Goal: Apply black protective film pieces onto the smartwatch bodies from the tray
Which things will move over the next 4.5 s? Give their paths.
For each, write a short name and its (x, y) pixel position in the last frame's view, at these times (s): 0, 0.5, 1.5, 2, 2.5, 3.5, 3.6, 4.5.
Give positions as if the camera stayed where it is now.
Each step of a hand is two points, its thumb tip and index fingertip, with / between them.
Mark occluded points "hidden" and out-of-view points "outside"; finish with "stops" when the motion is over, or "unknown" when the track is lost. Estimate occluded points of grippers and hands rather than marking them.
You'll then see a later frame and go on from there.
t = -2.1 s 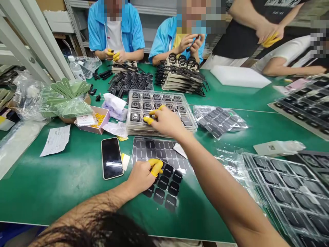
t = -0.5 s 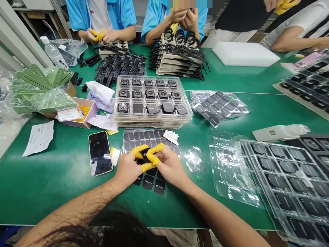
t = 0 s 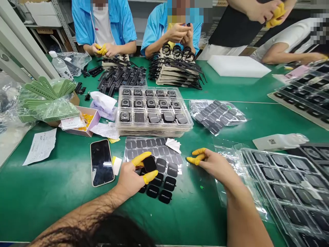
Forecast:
black smartwatch body: (150, 164) (152, 165) (148, 168) (145, 169) (145, 170) (146, 163) (146, 162) (154, 170)
small white wiping cloth: (173, 145) (164, 150) (144, 162) (141, 165) (143, 167) hidden hidden (183, 153)
clear sheet of black film pieces: (160, 180) (160, 180) (160, 180) (160, 180) (160, 180) (160, 172) (160, 170) (160, 189)
black protective film piece: hidden hidden hidden hidden hidden (171, 159) (172, 157) (154, 170)
right hand: (192, 156)/(196, 154) (169, 151)/(164, 150) (153, 163)/(147, 165) (150, 165)/(147, 164) (151, 164)/(150, 165) (170, 159)/(168, 151) (170, 155)/(169, 149) (152, 168)/(158, 165)

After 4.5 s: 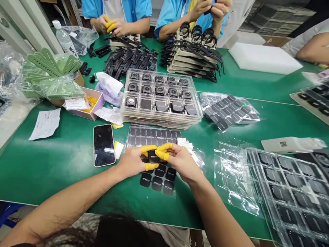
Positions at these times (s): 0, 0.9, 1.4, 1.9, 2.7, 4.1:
black smartwatch body: (154, 157) (153, 156) (153, 156) (153, 154) hidden (147, 101)
black smartwatch body: (131, 102) (131, 102) (131, 102) (131, 102) hidden (148, 151)
black protective film piece: (154, 157) (153, 155) (153, 155) (153, 154) hidden (147, 100)
left hand: (157, 165)/(158, 150) (156, 164)/(157, 148) (156, 164)/(157, 148) (149, 153)/(155, 150) (153, 150)/(157, 146) (157, 161)/(153, 144)
right hand: (153, 155)/(158, 152) (153, 153)/(158, 152) (153, 152)/(159, 146) (150, 161)/(151, 149) (130, 104)/(133, 101) (148, 153)/(149, 153)

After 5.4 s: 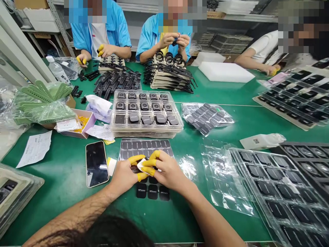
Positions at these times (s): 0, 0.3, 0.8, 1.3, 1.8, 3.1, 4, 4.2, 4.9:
black smartwatch body: (137, 167) (142, 167) (142, 165) (143, 165) (138, 169) (141, 162) (144, 167) stops
small white wiping cloth: (142, 165) (147, 167) (149, 167) (150, 164) (137, 165) (177, 157) stops
black protective film piece: hidden hidden hidden hidden hidden (151, 161) (144, 166) stops
right hand: (143, 167)/(139, 168) (146, 163)/(141, 163) (145, 164)/(142, 164) (145, 162)/(143, 162) (147, 161)/(144, 162) (153, 160)/(153, 157) (145, 165)/(148, 161) stops

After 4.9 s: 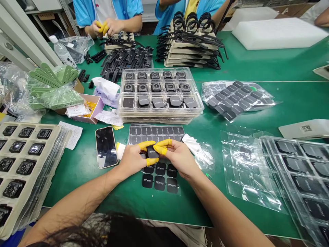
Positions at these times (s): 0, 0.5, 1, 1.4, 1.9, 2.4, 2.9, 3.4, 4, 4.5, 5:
black smartwatch body: (153, 152) (153, 152) (153, 155) (138, 96) (127, 100) stops
black smartwatch body: (129, 88) (129, 88) (129, 88) (129, 88) (129, 88) (130, 88) (152, 146) (146, 151) (147, 152) (149, 149) (151, 151)
black protective film piece: (153, 152) (153, 152) (153, 154) (138, 95) (127, 100) stops
left hand: (156, 160)/(155, 143) (159, 161)/(156, 143) (148, 148)/(154, 144) (154, 146)/(156, 142) (155, 147)/(158, 143) (155, 147)/(158, 145) (162, 161)/(154, 138) (154, 159)/(152, 142) (158, 160)/(152, 143) (157, 157)/(152, 142) (160, 160)/(154, 143)
right hand: (151, 151)/(156, 146) (153, 148)/(157, 140) (151, 159)/(152, 144) (135, 99)/(139, 95) (127, 93)/(130, 87) (130, 95)/(131, 92) (150, 144)/(156, 134) (148, 150)/(149, 149) (148, 148)/(151, 150) (201, 147)/(203, 139) (190, 141)/(189, 143)

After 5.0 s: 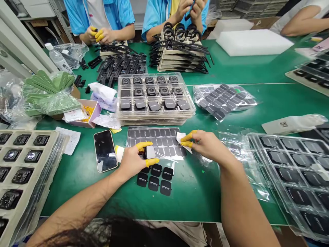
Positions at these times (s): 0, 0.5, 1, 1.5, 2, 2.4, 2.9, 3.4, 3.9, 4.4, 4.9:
black smartwatch body: (150, 152) (149, 153) (151, 153) (148, 151) (152, 159) (154, 160) (153, 157) stops
small white wiping cloth: (183, 140) (157, 155) (157, 152) (163, 142) (181, 130) stops
clear sheet of black film pieces: (155, 174) (155, 174) (155, 174) (155, 174) (161, 165) (166, 161) (168, 164) (162, 170) stops
black protective film piece: hidden hidden hidden hidden hidden (165, 148) (171, 139) (154, 154) stops
left hand: (158, 161)/(152, 145) (155, 162)/(154, 146) (156, 161)/(153, 146) (157, 160)/(151, 145) (159, 164)/(155, 150) (159, 166)/(159, 152) (157, 165)/(154, 149) stops
right hand: (185, 141)/(184, 142) (152, 154)/(147, 155) (152, 150)/(149, 151) (159, 140)/(157, 140) (167, 151)/(154, 146) (163, 142)/(160, 143) (177, 135)/(177, 136) (153, 156)/(157, 151) (152, 155)/(156, 152) stops

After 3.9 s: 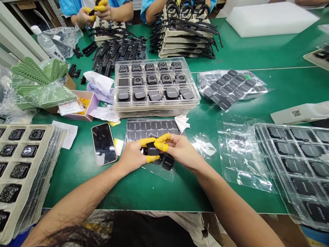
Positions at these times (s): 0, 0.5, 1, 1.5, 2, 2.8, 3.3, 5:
black smartwatch body: (153, 150) (153, 149) (153, 149) (153, 149) (153, 149) (153, 149) (154, 147) (123, 80)
black smartwatch body: (137, 81) (137, 81) (137, 81) (137, 81) (137, 81) (137, 81) (137, 81) (151, 142)
black protective film piece: (153, 149) (154, 149) (153, 148) (154, 148) (155, 149) (153, 148) (154, 147) (123, 79)
left hand: (158, 157)/(157, 140) (157, 157)/(158, 140) (156, 157)/(156, 140) (156, 156)/(154, 140) (156, 157)/(155, 140) (156, 157)/(154, 141) (151, 144)/(153, 138) (157, 154)/(147, 128)
right hand: (152, 148)/(157, 145) (153, 147)/(155, 144) (152, 147)/(155, 145) (153, 147)/(154, 144) (152, 148)/(155, 143) (155, 145)/(158, 138) (150, 145)/(150, 137) (149, 141)/(148, 136)

